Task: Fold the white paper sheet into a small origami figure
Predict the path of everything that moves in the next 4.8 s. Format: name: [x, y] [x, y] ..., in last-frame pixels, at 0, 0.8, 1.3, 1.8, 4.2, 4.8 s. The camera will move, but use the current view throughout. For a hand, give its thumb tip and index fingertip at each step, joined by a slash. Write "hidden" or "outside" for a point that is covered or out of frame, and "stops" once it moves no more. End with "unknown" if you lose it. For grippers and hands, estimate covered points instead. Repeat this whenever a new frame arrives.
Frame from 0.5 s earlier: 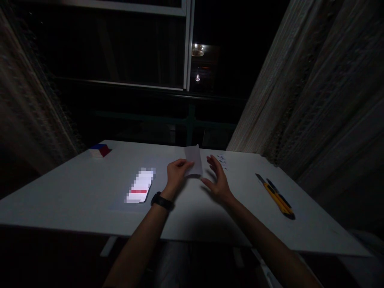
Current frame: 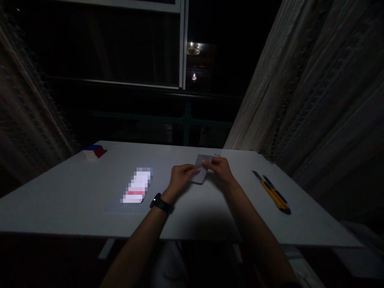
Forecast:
white paper sheet: [201, 169] [202, 170] [201, 170] [202, 169] [195, 187] [191, 184]

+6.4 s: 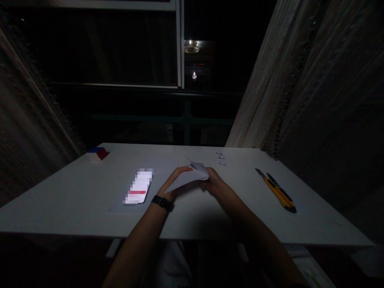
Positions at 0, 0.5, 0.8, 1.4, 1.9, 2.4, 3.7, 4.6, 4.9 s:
left hand: [192, 171]/[193, 173] [195, 172]/[197, 174] [196, 172]/[196, 174] [198, 176]/[197, 173] [198, 174]/[200, 174] [197, 174]/[198, 174] [192, 166]/[192, 170] [197, 172]/[199, 172] unknown

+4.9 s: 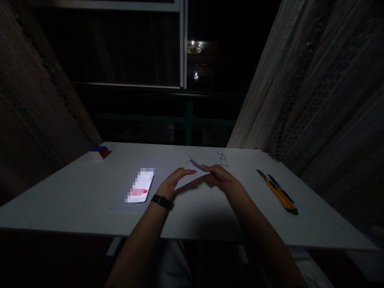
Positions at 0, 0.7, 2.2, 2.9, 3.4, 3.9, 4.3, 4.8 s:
white paper sheet: [195, 174] [195, 173] [194, 172] [191, 165] [194, 166] [197, 168] [200, 169] [205, 170]
right hand: [202, 166]/[205, 175] [202, 167]/[206, 176] [202, 166]/[207, 176] [200, 170]/[202, 180] [199, 179]/[203, 185] [200, 181]/[205, 184] [202, 176]/[204, 178] [208, 173]/[206, 171]

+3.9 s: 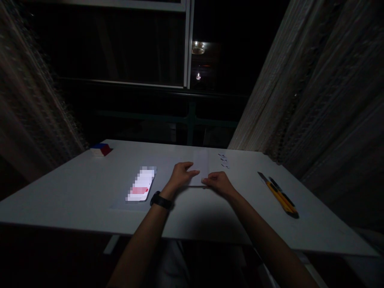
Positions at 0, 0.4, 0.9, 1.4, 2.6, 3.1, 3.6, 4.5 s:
white paper sheet: [199, 168] [203, 170] [207, 170] [208, 173] [203, 181] [202, 179] [203, 180] [205, 174]
left hand: [200, 172]/[196, 168] [201, 169]/[197, 176] [201, 171]/[204, 169] [205, 173]/[203, 178] [207, 173]/[194, 180] [206, 172]/[194, 179] [206, 173]/[194, 179] [200, 172]/[205, 171]
right hand: [202, 181]/[207, 185] [205, 177]/[206, 179] [211, 173]/[209, 171] [214, 168]/[214, 168] [212, 165]/[213, 175] [210, 167]/[212, 177] [210, 167]/[211, 175] [212, 170]/[211, 169]

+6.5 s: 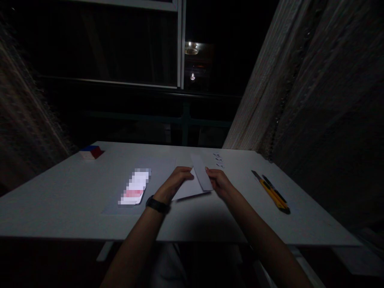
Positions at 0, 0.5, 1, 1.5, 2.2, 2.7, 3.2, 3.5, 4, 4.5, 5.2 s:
white paper sheet: [196, 178] [192, 179] [192, 181] [193, 180] [191, 172] [193, 174] [195, 176] [196, 179] [196, 182] [196, 186] [196, 191]
left hand: [195, 177]/[198, 175] [198, 176]/[197, 171] [197, 171]/[197, 174] [196, 173]/[189, 178] [193, 167]/[187, 173] [195, 169]/[184, 175] [197, 173]/[185, 177] [199, 176]/[186, 180] [200, 179]/[188, 182] [202, 180]/[189, 183] [203, 184]/[189, 185]
right hand: [204, 170]/[205, 174] [200, 176]/[200, 181] [200, 177]/[203, 183] [202, 175]/[206, 183] [201, 175]/[204, 183] [201, 176]/[205, 180] [201, 175]/[208, 180] [201, 175]/[209, 180] [202, 174]/[211, 180] [202, 174]/[211, 179] [203, 172]/[214, 178]

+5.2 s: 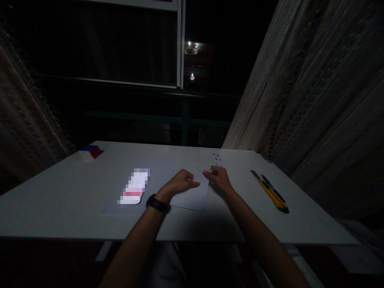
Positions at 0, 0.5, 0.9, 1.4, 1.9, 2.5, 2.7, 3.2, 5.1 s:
white paper sheet: [195, 190] [195, 193] [195, 193] [195, 182] [191, 187] [185, 181] [187, 180] [200, 178] [204, 196]
left hand: [202, 184]/[188, 185] [202, 187]/[188, 186] [202, 186]/[188, 185] [200, 175]/[194, 178] [194, 166]/[189, 162] [187, 163]/[180, 159] [188, 164]/[183, 160] [203, 180]/[198, 170] unknown
right hand: [203, 172]/[213, 178] [204, 170]/[212, 178] [204, 173]/[211, 177] [202, 172]/[206, 178] [198, 177]/[199, 178] [204, 188]/[202, 191] [214, 182]/[213, 185] [205, 181]/[210, 185] [219, 186]/[216, 175]

